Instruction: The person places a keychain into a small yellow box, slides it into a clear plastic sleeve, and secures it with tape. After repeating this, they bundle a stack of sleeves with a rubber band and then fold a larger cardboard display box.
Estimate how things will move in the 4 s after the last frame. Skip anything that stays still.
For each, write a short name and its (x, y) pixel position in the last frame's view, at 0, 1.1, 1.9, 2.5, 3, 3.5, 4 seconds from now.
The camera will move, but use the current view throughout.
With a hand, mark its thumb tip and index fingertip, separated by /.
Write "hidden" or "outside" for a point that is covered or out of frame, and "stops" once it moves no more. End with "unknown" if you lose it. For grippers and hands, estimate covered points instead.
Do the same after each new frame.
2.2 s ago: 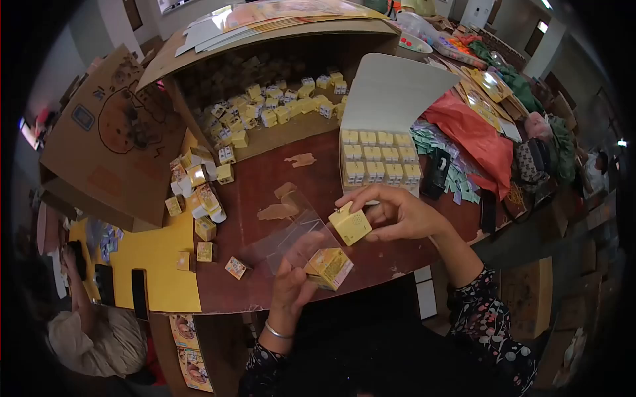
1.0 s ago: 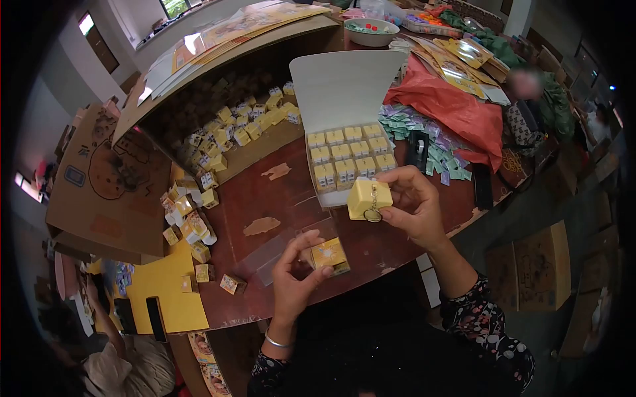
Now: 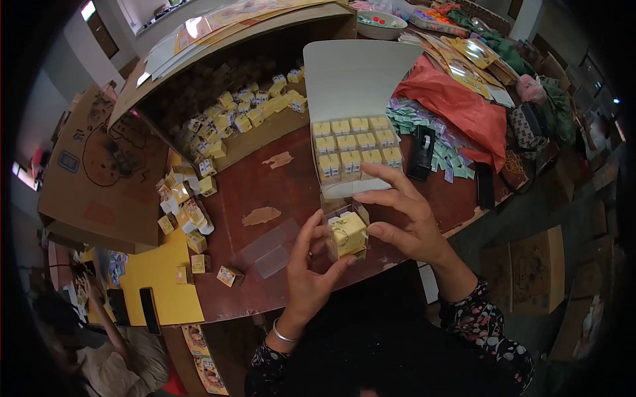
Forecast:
yellow milk-carton keychain: (348, 230) (356, 238) (354, 240) (360, 239) stops
small yellow printed box: (353, 252) (366, 262) (361, 260) (364, 262) stops
clear plastic sleeve box: (348, 236) (360, 247) (356, 247) (361, 248) stops
left hand: (353, 258)/(321, 212) (357, 262)/(341, 228) (356, 257)/(341, 221) (361, 258)/(346, 220) (357, 254)/(349, 226) (356, 255)/(348, 238) (360, 257)/(353, 239)
right hand: (369, 229)/(361, 201) (366, 244)/(358, 218) (358, 236)/(362, 224) (360, 226)/(366, 223) (367, 239)/(368, 233) (441, 156)/(441, 156) (428, 156)/(426, 160)

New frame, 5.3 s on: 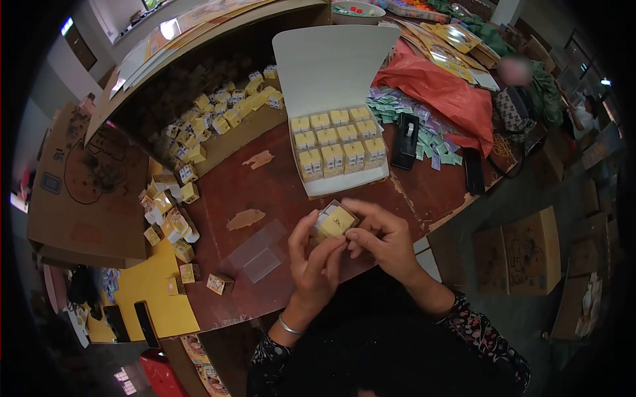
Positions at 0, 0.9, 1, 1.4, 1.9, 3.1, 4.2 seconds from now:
yellow milk-carton keychain: (336, 221) (342, 226) (346, 227) (375, 178) (319, 180) stops
small yellow printed box: (327, 236) (326, 239) (319, 220) (354, 179) (314, 189) hidden hidden
clear plastic sleeve box: (335, 224) (337, 229) (335, 226) (367, 180) (318, 183) stops
clear plastic sleeve box: (257, 254) (257, 254) (257, 254) (257, 254) (257, 254) (265, 258) (282, 248)
left hand: (343, 245)/(340, 236) (348, 250)/(355, 244) (354, 254)/(366, 249) (331, 239)/(332, 218) (325, 214)/(297, 188) (257, 255)/(242, 241) (285, 274)/(269, 248)
right hand: (350, 233)/(345, 216) (374, 206)/(347, 192) (366, 206)/(346, 209) (382, 192)/(388, 157) (327, 192)/(317, 169) (290, 238)/(282, 226) (296, 209)/(293, 201)

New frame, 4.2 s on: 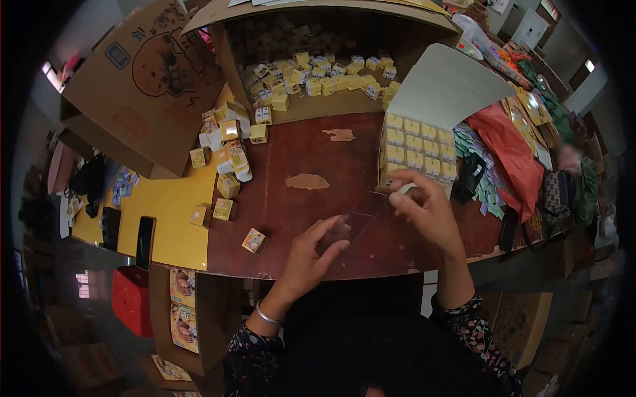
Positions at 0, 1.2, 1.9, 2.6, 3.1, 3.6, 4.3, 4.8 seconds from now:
clear plastic sleeve box: (360, 220) (233, 259) (295, 245) (322, 238) (340, 228) (337, 217) (346, 225) (376, 231)
small yellow printed box: (254, 240) (313, 220) (355, 219) (347, 206) (347, 223) (341, 221) (345, 235) (371, 239)
left hand: (346, 246)/(342, 216) (222, 275)/(228, 249) (293, 259)/(290, 236) (337, 256)/(321, 219) (346, 255)/(327, 211) (344, 249)/(323, 208) (344, 242)/(330, 210) (369, 240)/(359, 217)
right hand: (395, 190)/(391, 182) (306, 211)/(306, 213) (356, 202)/(360, 196) (359, 226)/(360, 194) (357, 233)/(355, 210) (349, 224)/(348, 209) (367, 234)/(365, 194) (389, 227)/(392, 220)

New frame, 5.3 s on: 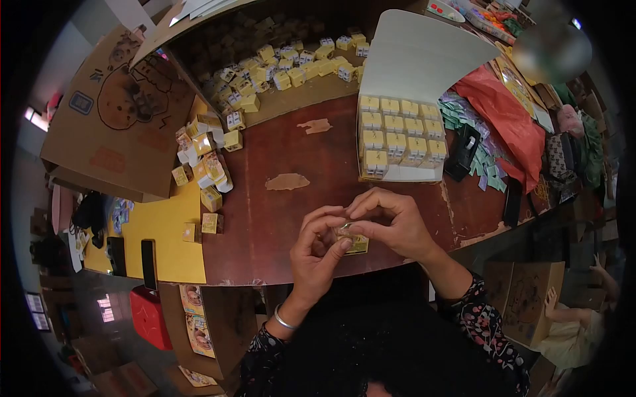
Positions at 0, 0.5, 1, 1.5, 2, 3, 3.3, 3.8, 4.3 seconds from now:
clear plastic sleeve box: (351, 236) (355, 237) (405, 233) (436, 230) (395, 217) (342, 222) (354, 221) (387, 204) (394, 207)
small yellow printed box: (353, 241) (358, 243) (405, 239) (436, 234) (396, 224) (344, 228) (356, 228) (387, 205) (392, 207)
left hand: (349, 242)/(341, 218) (353, 241)/(347, 215) (394, 229)/(390, 213) (431, 231)/(430, 210) (382, 228)/(379, 208) (333, 235)/(325, 214) (345, 232)/(336, 211) (382, 228)/(389, 213) (387, 229)/(399, 219)
right hand: (355, 226)/(355, 216) (360, 223)/(362, 222) (412, 227)/(408, 222) (444, 221)/(441, 217) (488, 201)/(483, 198) (471, 160)/(465, 161) (457, 170)/(453, 176) (436, 217)/(434, 215) (405, 220)/(411, 197)

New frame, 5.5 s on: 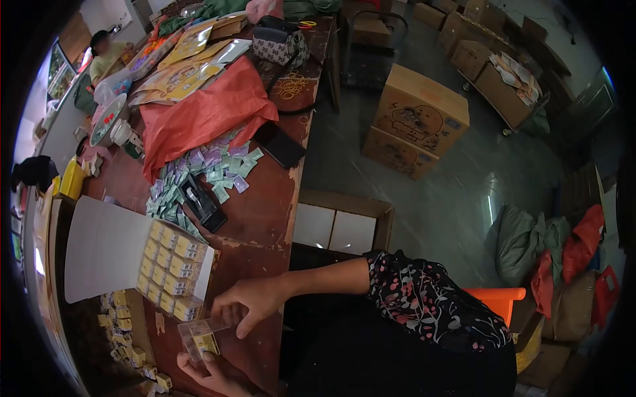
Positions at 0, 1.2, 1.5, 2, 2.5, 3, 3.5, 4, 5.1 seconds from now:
clear plastic sleeve box: (201, 338) (217, 396) outside outside outside outside outside outside (212, 391)
small yellow printed box: (206, 344) outside outside outside outside outside outside outside outside
yellow milk-carton keychain: hidden (133, 372) (138, 361) outside outside outside outside outside (198, 396)
left hand: (202, 349)/(186, 344) outside outside outside outside outside outside outside/(180, 394) (214, 391)/(186, 380)
right hand: (240, 334)/(218, 319) (134, 359)/(132, 356) (141, 357)/(130, 352) outside outside outside outside/(164, 392) (190, 394)/(184, 385) (198, 383)/(195, 380)

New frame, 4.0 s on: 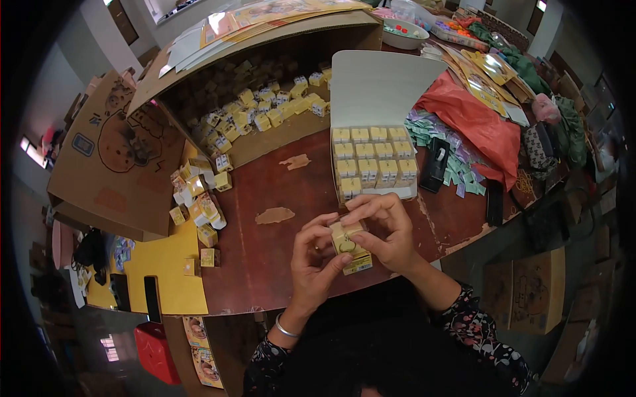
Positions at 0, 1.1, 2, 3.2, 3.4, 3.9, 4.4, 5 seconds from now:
clear plastic sleeve box: (351, 246) (351, 252) (372, 252) (367, 248) (359, 236) (361, 225) (371, 236) (372, 235)
small yellow printed box: (358, 262) (353, 268) (373, 265) (369, 264) (361, 250) (368, 253) (374, 255) (360, 243)
yellow milk-carton keychain: (347, 237) (349, 242) (373, 245) (369, 240) (359, 228) (363, 222) (371, 229) (378, 233)
left hand: (350, 256)/(331, 222) (348, 254)/(339, 221) (366, 252)/(364, 234) (364, 250)/(359, 235) (358, 244)/(353, 231) (364, 242)/(365, 232) (370, 247)/(362, 229) (369, 253)/(367, 233)
right hand: (355, 235)/(359, 226) (359, 237)/(357, 232) (382, 239)/(376, 234) (434, 183)/(433, 188) (437, 190)/(436, 192) (374, 237)/(373, 230) (373, 235)/(378, 226) (395, 231)/(388, 201)

